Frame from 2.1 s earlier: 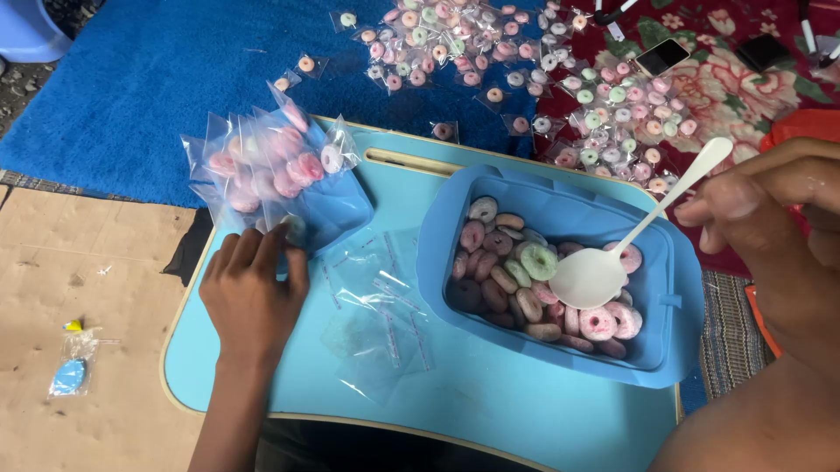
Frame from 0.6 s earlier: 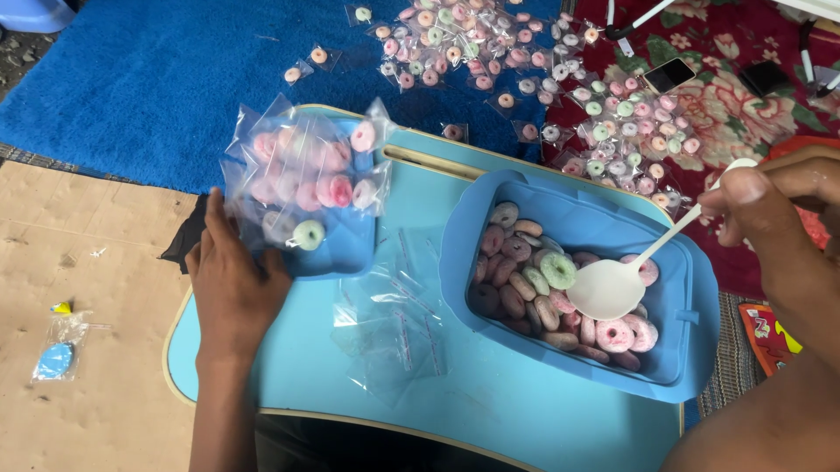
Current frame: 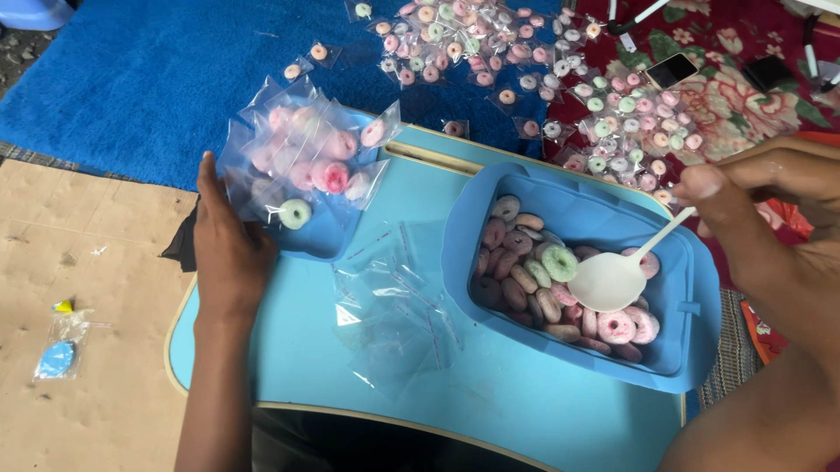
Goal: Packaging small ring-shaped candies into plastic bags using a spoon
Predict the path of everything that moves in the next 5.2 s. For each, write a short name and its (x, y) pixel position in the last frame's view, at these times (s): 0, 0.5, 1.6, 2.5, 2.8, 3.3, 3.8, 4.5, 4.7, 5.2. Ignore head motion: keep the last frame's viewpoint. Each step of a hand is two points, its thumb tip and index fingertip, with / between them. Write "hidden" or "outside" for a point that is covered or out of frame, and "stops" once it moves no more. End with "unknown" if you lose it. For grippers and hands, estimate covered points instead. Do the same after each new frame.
white plastic spoon: (638, 257) (673, 250) stops
small clear plastic bag: hidden hidden hidden (425, 324) (560, 255) (735, 107) (718, 82) (715, 181) (707, 185) (738, 136)
left hand: (240, 235)/(206, 155) (213, 239)/(163, 170) (421, 298)/(414, 265) (429, 342)/(464, 332) (545, 254)/(564, 266) (683, 115)/(701, 67) (679, 85)/(705, 53) (727, 158)/(782, 67) (685, 170)/(695, 156) (699, 146)/(706, 130)
right hand: (686, 163)/(681, 197) (692, 175)/(704, 203) (759, 256)/(720, 288) (801, 270)/(754, 304) (774, 223)/(729, 260) (711, 119)/(759, 134) (657, 135)/(691, 103) (704, 200)/(726, 207) (705, 195)/(771, 176) outside/(722, 131)

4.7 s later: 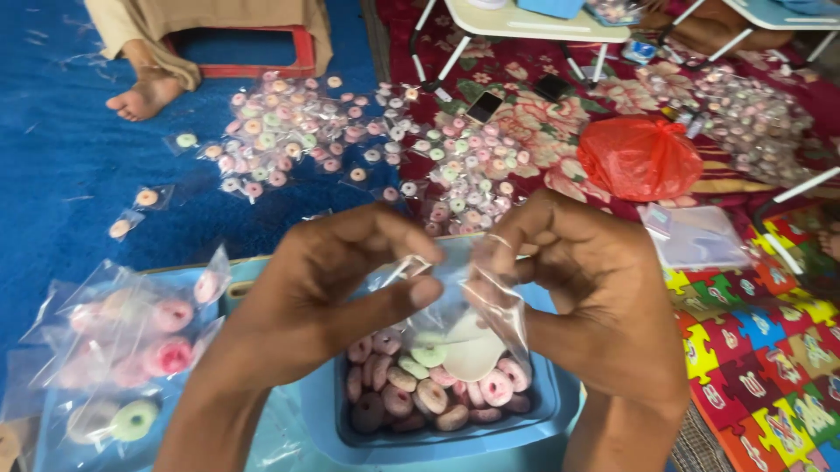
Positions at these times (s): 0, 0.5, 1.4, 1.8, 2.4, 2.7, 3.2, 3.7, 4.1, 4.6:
small clear plastic bag: (459, 291) (449, 261) (392, 238) (408, 228) (450, 182) (458, 175) (442, 178) (429, 222) (417, 223) (422, 236)
left hand: (436, 288)/(441, 269) (434, 268)/(430, 258) (420, 238)/(425, 229) (413, 229)/(425, 215) (416, 240)/(399, 212) (406, 219)/(412, 233) (401, 200)/(403, 193) (435, 238)/(442, 191) (424, 223)/(419, 209) (426, 231)/(422, 230)
right hand: (466, 295)/(498, 271) (521, 263)/(441, 255) (464, 264)/(415, 248) (419, 270)/(400, 254) (473, 201)/(462, 202) (476, 204)/(458, 194) (460, 223)/(455, 213) (435, 264)/(440, 252) (443, 263)/(427, 255) (471, 265)/(432, 240)

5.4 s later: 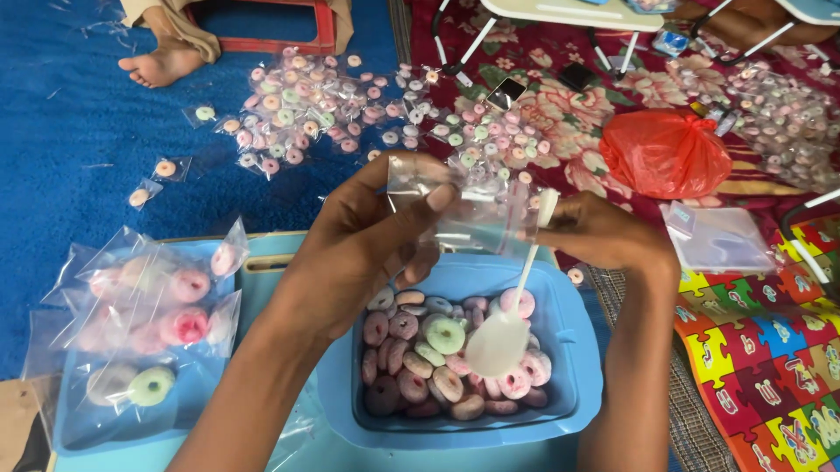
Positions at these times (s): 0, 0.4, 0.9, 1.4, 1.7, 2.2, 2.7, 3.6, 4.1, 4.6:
white plastic spoon: (514, 307) (490, 273) (495, 252) (663, 211) (619, 208) (607, 200) (603, 234) (611, 223) (507, 292) (510, 300)
small clear plastic bag: (462, 210) (448, 193) (439, 190) (461, 208) (463, 219) (464, 237) (470, 270) (444, 228) (431, 207) (449, 229)
green ring candy: (445, 334) (437, 329) (445, 304) (582, 232) (529, 234) (512, 224) (513, 273) (438, 237) (439, 245) (440, 255)
left hand: (444, 199)/(452, 187) (429, 188)/(431, 180) (421, 182)/(418, 185) (449, 202)/(448, 208) (470, 228)/(470, 228) (479, 229)/(496, 226) (502, 261)/(507, 242) (446, 207)/(451, 206) (433, 189)/(437, 192) (451, 203)/(466, 206)
right hand: (520, 236)/(543, 257) (522, 214)/(516, 245) (537, 184)/(529, 207) (807, 181)/(762, 163) (739, 145)/(686, 191) (742, 137)/(680, 184) (741, 147)/(684, 195) (760, 158)/(705, 189) (521, 239)/(531, 262) (554, 197)/(550, 190)

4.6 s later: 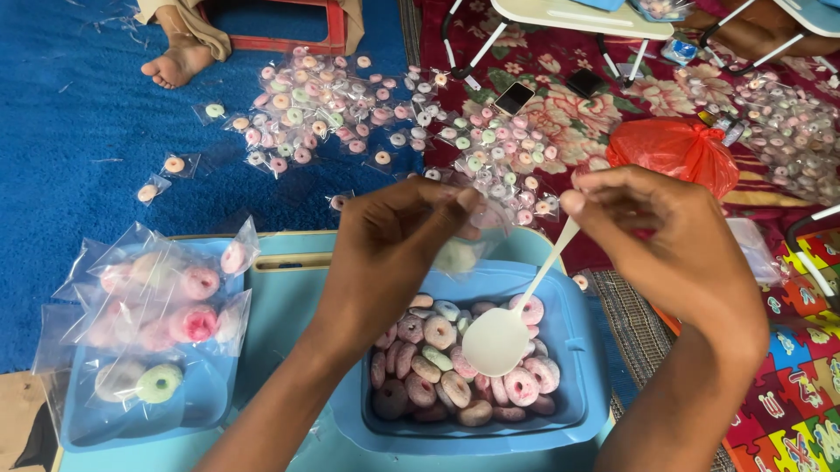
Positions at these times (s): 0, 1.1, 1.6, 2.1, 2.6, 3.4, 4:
small clear plastic bag: (466, 229) (485, 260) (483, 263) (488, 265) (466, 260) (464, 245) (490, 226)
green ring candy: (455, 256) (479, 284) (478, 285) (481, 285) (471, 279) (455, 271) (482, 253)
left hand: (469, 204)/(483, 208) (495, 226)/(504, 227) (498, 231)/(509, 229) (504, 239)/(512, 236) (491, 243)/(496, 244) (466, 208)/(473, 213) (466, 200)/(481, 186)
right hand: (569, 201)/(565, 194) (507, 228)/(513, 210) (507, 226)/(512, 224) (514, 226)/(522, 231) (523, 217)/(522, 229) (805, 196)/(789, 213) (535, 221)/(535, 192)

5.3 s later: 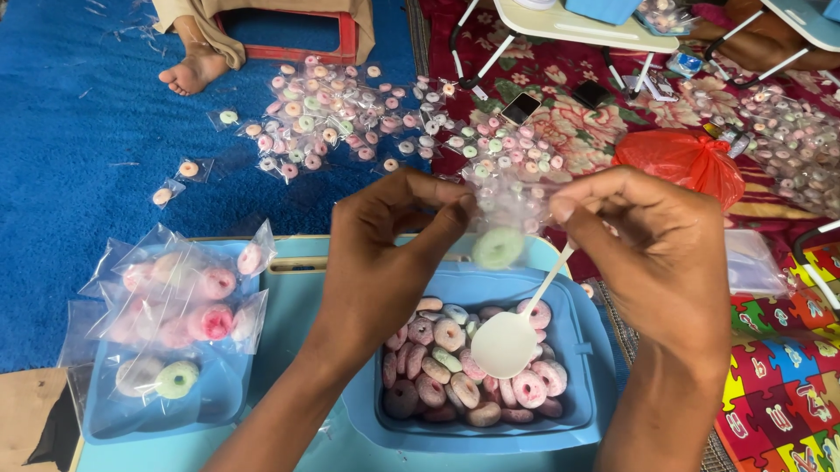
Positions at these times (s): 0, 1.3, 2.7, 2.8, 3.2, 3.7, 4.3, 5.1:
small clear plastic bag: (505, 223) (523, 277) (519, 295) (518, 299) (503, 283) (493, 290) (490, 290) (503, 325)
green ring candy: (499, 248) (521, 300) (517, 309) (516, 313) (497, 299) (490, 301) (483, 303) (500, 340)
left hand: (466, 202)/(470, 203) (464, 240)/(491, 247) (534, 275)/(536, 276) (528, 273)/(527, 285) (500, 255)/(475, 273) (494, 254)/(477, 273) (493, 249)/(485, 266) (505, 290)/(483, 304)
right hand: (556, 202)/(556, 199) (610, 257)/(590, 252) (542, 278)/(545, 276) (545, 279)/(550, 280) (537, 269)/(547, 278) (513, 274)/(496, 274) (546, 264)/(511, 276) (543, 297)/(519, 306)

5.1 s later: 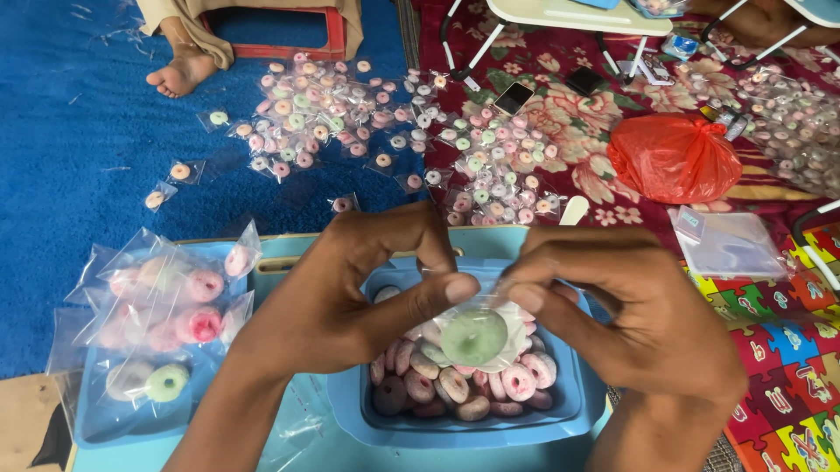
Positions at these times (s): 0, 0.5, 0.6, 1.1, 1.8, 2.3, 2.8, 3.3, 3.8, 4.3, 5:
small blue tray of bagged candies: (161, 345) (161, 345) (161, 345) (161, 345) (161, 345) (161, 345) (161, 345) (171, 348) (167, 357) (158, 373) (158, 373)
small clear plastic bag: (475, 321) (234, 284) (171, 326) (114, 389) (139, 386) (122, 383) (137, 385) (121, 378) (107, 386) stops
green ring candy: (474, 336) (243, 293) (173, 335) (116, 395) hidden hidden (145, 392) (126, 384) (115, 398) stops
bagged green ring candy: (165, 383) (165, 383) (165, 383) (165, 383) (165, 383) (165, 384) (177, 376) (154, 377) (163, 387) (151, 402) (151, 402)
small clear plastic bag: hidden hidden hidden hidden hidden hidden hidden hidden hidden (294, 423) outside
left hand: (472, 286)/(453, 301) (192, 314)/(206, 302) (137, 357)/(143, 354) (128, 409)/(124, 405) (191, 386)/(110, 388) (144, 402)/(134, 426) (162, 412)/(103, 410) (175, 375)/(84, 402) (145, 389)/outside (302, 427)/(272, 398) outside/(335, 455)
right hand: (514, 291)/(494, 301) (399, 393)/(419, 397) outside outside outside outside outside outside outside outside outside

